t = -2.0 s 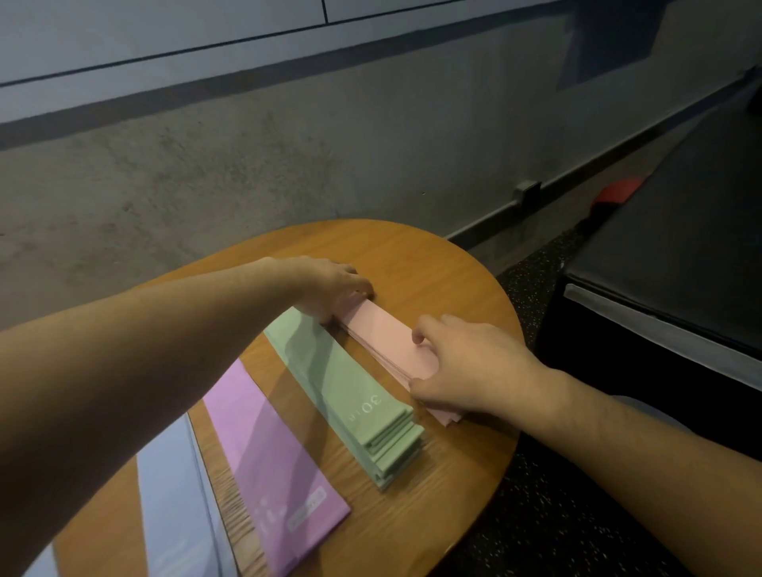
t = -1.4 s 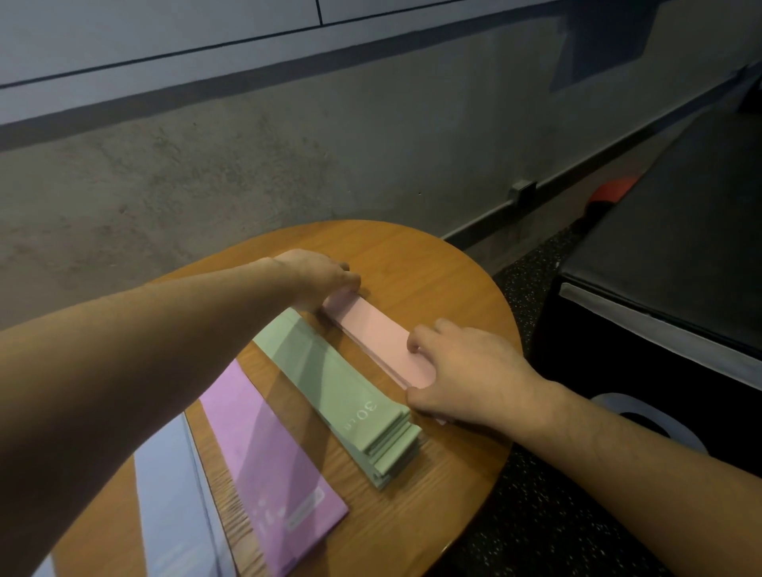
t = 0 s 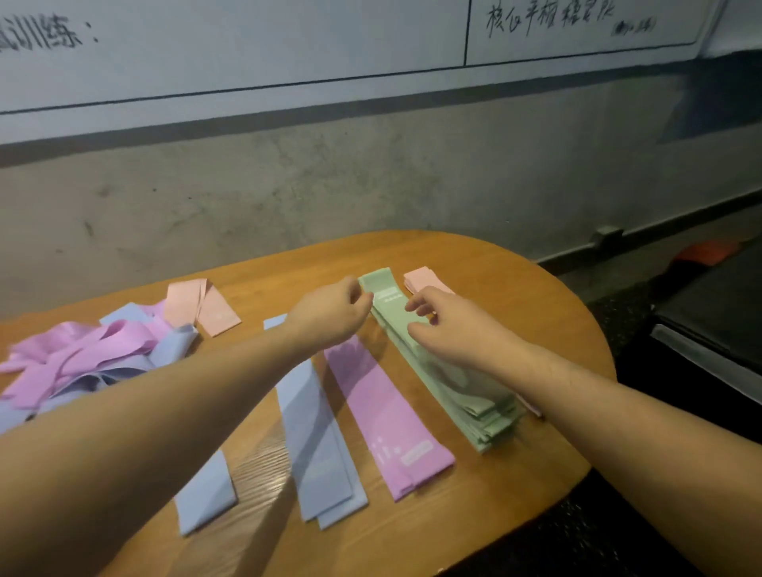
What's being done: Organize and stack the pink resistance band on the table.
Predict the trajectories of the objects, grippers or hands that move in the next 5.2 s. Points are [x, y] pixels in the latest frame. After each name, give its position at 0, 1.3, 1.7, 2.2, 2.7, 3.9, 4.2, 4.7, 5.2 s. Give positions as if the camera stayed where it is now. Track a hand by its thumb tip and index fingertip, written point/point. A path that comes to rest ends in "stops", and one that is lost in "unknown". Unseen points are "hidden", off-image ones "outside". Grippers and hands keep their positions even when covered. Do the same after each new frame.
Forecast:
pink resistance band: hidden [58, 473] [75, 476] [97, 477] [108, 459] outside [16, 496] outside [187, 467]
left hand: [368, 289]/[353, 307] [20, 432]/[44, 432] [51, 439]/[56, 428] [103, 428]/[148, 403] [130, 451]/[112, 466] outside [39, 460]/[74, 458] [122, 536]/[164, 455] [251, 306]/[264, 279]
right hand: [410, 324]/[404, 305] [93, 483]/[108, 476] [114, 423]/[124, 426] [143, 410]/[143, 378] [160, 398]/[160, 368] [11, 397]/[25, 406] [88, 362]/[90, 364] [116, 274]/[65, 265] [252, 259]/[230, 244]

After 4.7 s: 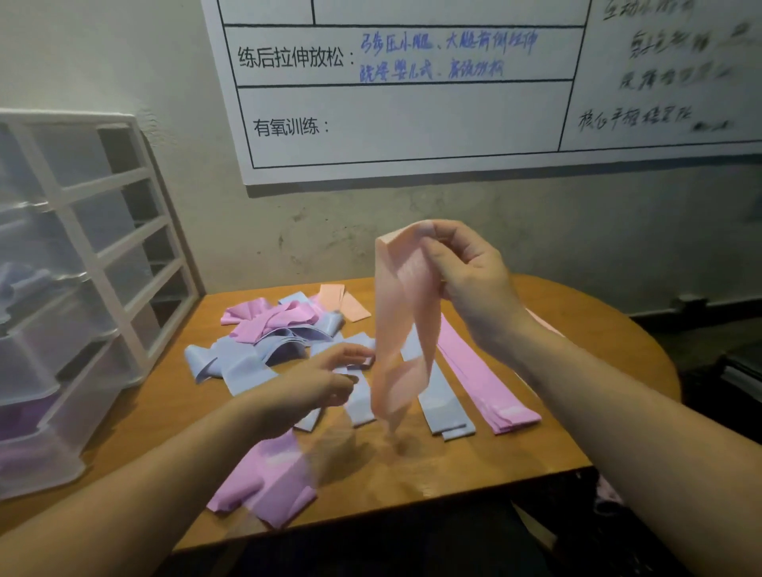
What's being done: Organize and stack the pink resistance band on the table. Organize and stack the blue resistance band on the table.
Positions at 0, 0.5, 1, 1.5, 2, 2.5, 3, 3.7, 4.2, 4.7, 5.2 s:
pink resistance band: [400, 319] [454, 314] [516, 288] [560, 296] [577, 320] [570, 343] [569, 345] [572, 349] [539, 328] stops
left hand: [357, 389]/[375, 355] [464, 266]/[469, 255] [489, 238]/[504, 237] [509, 257]/[519, 244] [523, 268]/[528, 265] [524, 290]/[531, 288] [520, 301]/[538, 293] [524, 333]/[550, 325] [526, 323]/[547, 307] [436, 319]/[434, 315] [308, 352]/[310, 351]
right hand: [423, 240]/[412, 233] [469, 243]/[469, 234] [513, 283]/[505, 300] [571, 302]/[566, 309] [594, 334]/[592, 329] [589, 358]/[583, 356] [584, 357]/[584, 347] [578, 377]/[579, 348] [584, 351]/[589, 334] [489, 328]/[483, 317] [373, 357]/[366, 350]

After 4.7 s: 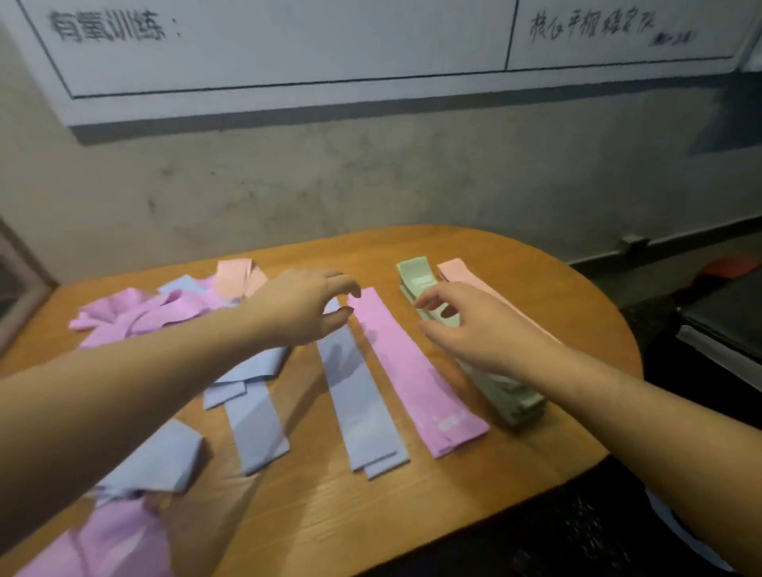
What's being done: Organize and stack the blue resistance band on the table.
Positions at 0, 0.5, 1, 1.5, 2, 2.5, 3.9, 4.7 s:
pink resistance band: [238, 277] [238, 277] [238, 277] [226, 272] [231, 279] [213, 318] [194, 365] [196, 397]
left hand: [352, 311]/[353, 300] [175, 373]/[184, 367] [199, 346]/[215, 341] [196, 342]/[207, 334] [196, 343]/[205, 334] [204, 355]/[199, 321] [139, 318]/[139, 299] [140, 296]/[195, 308]
right hand: [420, 319]/[412, 303] [265, 374]/[256, 363] [241, 318]/[233, 318] [230, 288]/[228, 285] [228, 290]/[241, 289] [203, 319]/[222, 325] [119, 301]/[129, 314] [170, 296]/[185, 278]

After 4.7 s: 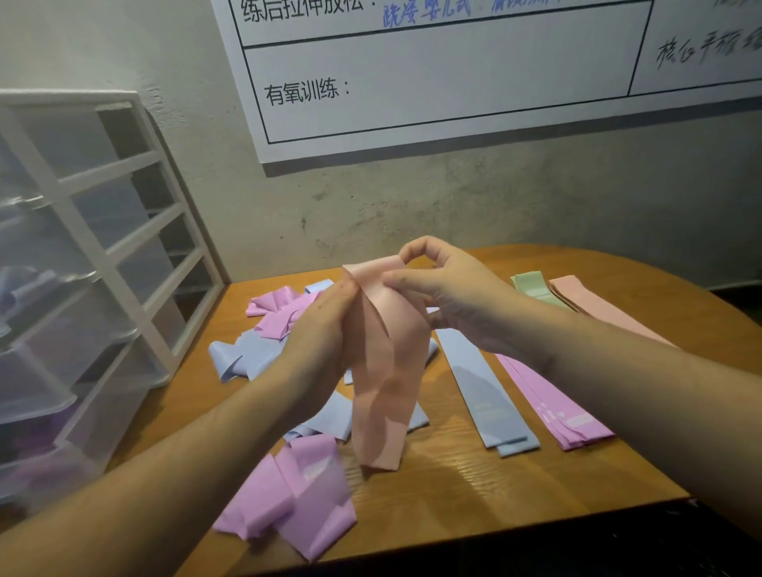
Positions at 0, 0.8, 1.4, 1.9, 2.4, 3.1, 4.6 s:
pink resistance band: [387, 357] [396, 334] [368, 346] [364, 363] [371, 353] [435, 351] [630, 336]
left hand: [361, 278]/[402, 287] [356, 274]/[378, 271] [316, 292]/[331, 279] [301, 312]/[304, 308] [311, 301]/[310, 295] [359, 293]/[358, 293] [579, 266]/[582, 266]
right hand: [381, 279]/[391, 267] [393, 268]/[385, 297] [382, 338]/[385, 365] [392, 363]/[421, 379] [421, 385]/[427, 390] [482, 357]/[483, 369] [688, 362]/[702, 368]

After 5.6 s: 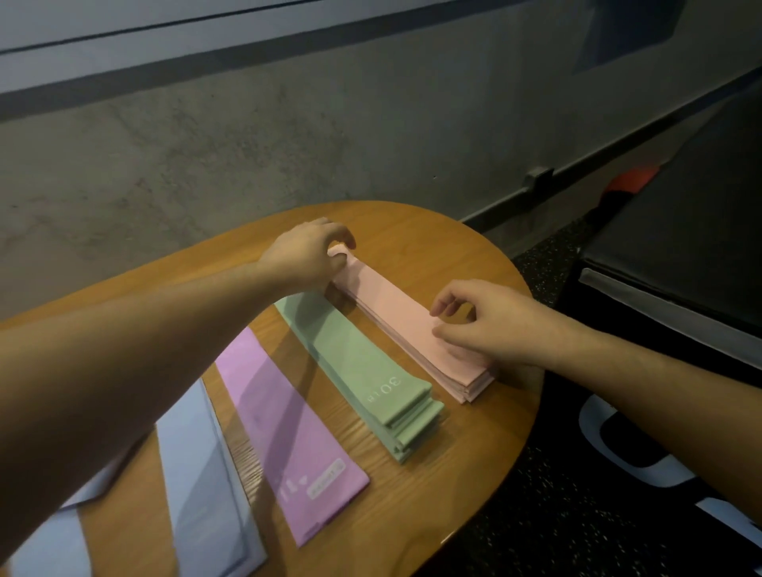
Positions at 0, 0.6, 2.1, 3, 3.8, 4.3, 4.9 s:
blue resistance band: hidden [45, 488] outside outside [40, 456] [131, 430] [190, 420]
left hand: [347, 249]/[356, 240] [85, 394]/[108, 372] outside outside outside [19, 398]/[26, 375] [119, 324]/[119, 317]
right hand: [430, 327]/[426, 311] [199, 398]/[195, 396] outside [15, 446]/[13, 467] [47, 500]/[73, 492] [164, 459]/[132, 429] [197, 467]/[212, 413]

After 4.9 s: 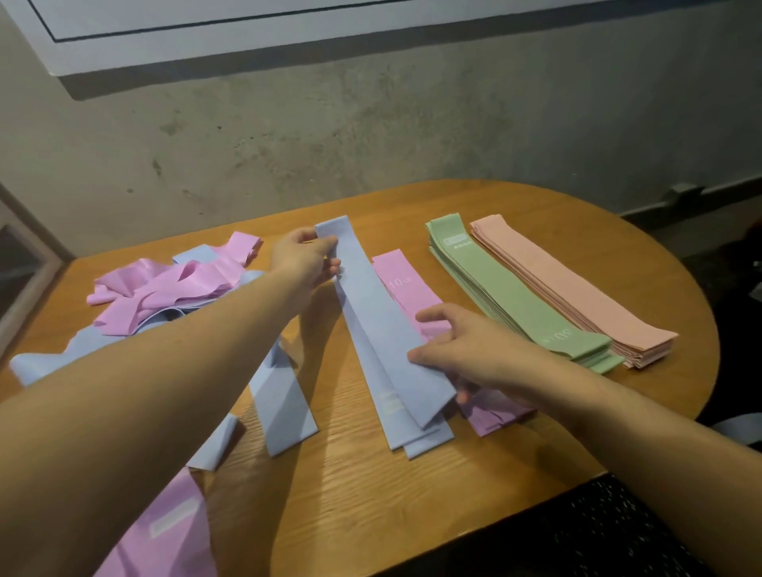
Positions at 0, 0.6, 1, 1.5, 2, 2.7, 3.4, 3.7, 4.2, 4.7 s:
blue resistance band: [383, 324] [380, 341] [381, 346] [361, 326] stops
blue resistance band: [219, 319] [219, 319] [219, 319] [219, 319] [219, 319] [219, 319] [218, 327] [220, 335] [219, 341] [280, 347]
left hand: [333, 240]/[327, 236] [337, 267]/[330, 245] [353, 286]/[346, 271] [372, 342]/[370, 333] [279, 343]/[287, 338] [221, 384]/[227, 377] [227, 387]/[233, 383] [221, 387]/[215, 357] [252, 399]/[212, 330] [318, 355]/[269, 271]
right hand: [408, 353]/[411, 320] [403, 365]/[414, 363] [405, 377]/[407, 338] [399, 374]/[393, 341] [370, 363]/[356, 352] [256, 339]/[272, 294] [280, 317]/[275, 330] [279, 316]/[279, 320] [255, 274]/[247, 289] [297, 248]/[282, 257]

